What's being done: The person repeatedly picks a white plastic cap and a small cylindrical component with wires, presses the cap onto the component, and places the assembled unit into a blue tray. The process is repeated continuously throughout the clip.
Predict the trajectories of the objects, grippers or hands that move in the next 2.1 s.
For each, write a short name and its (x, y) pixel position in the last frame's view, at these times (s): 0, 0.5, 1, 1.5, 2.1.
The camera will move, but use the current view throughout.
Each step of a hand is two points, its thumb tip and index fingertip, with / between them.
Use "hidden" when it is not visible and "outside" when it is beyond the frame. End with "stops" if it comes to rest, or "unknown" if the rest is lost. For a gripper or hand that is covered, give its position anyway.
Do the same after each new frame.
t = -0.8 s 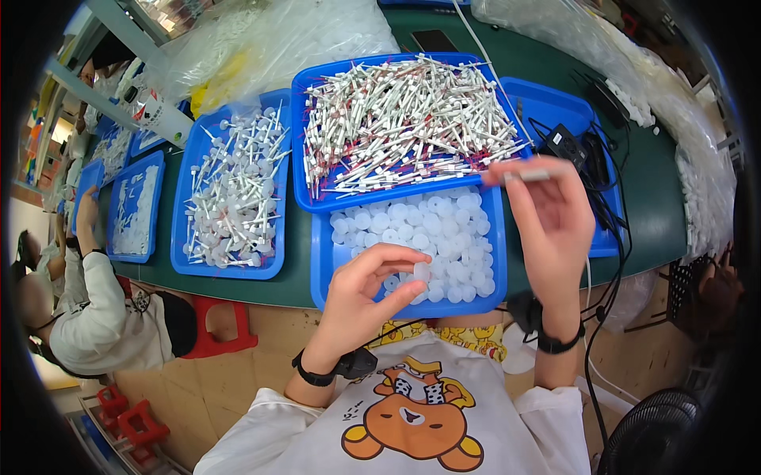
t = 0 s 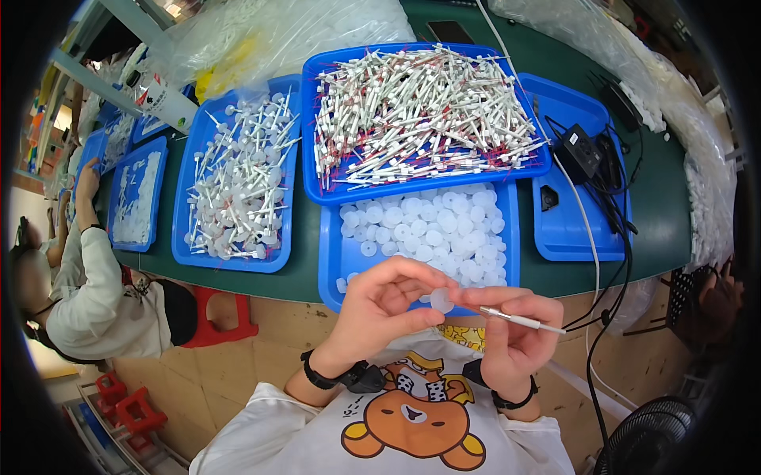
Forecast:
translucent white plastic cap: (442, 300) (440, 302) (439, 305) (442, 310) (426, 306)
white cylindrical component with wires: (518, 319) (510, 308) (509, 319) (471, 316) (464, 308)
left hand: (433, 324)/(436, 283) (433, 323)/(438, 284) (428, 317)/(443, 287) (437, 329)/(445, 297) (421, 319)/(427, 297)
right hand: (485, 318)/(505, 301) (471, 310)/(490, 296) (476, 319)/(489, 308) (456, 322)/(468, 307) (435, 312)/(425, 316)

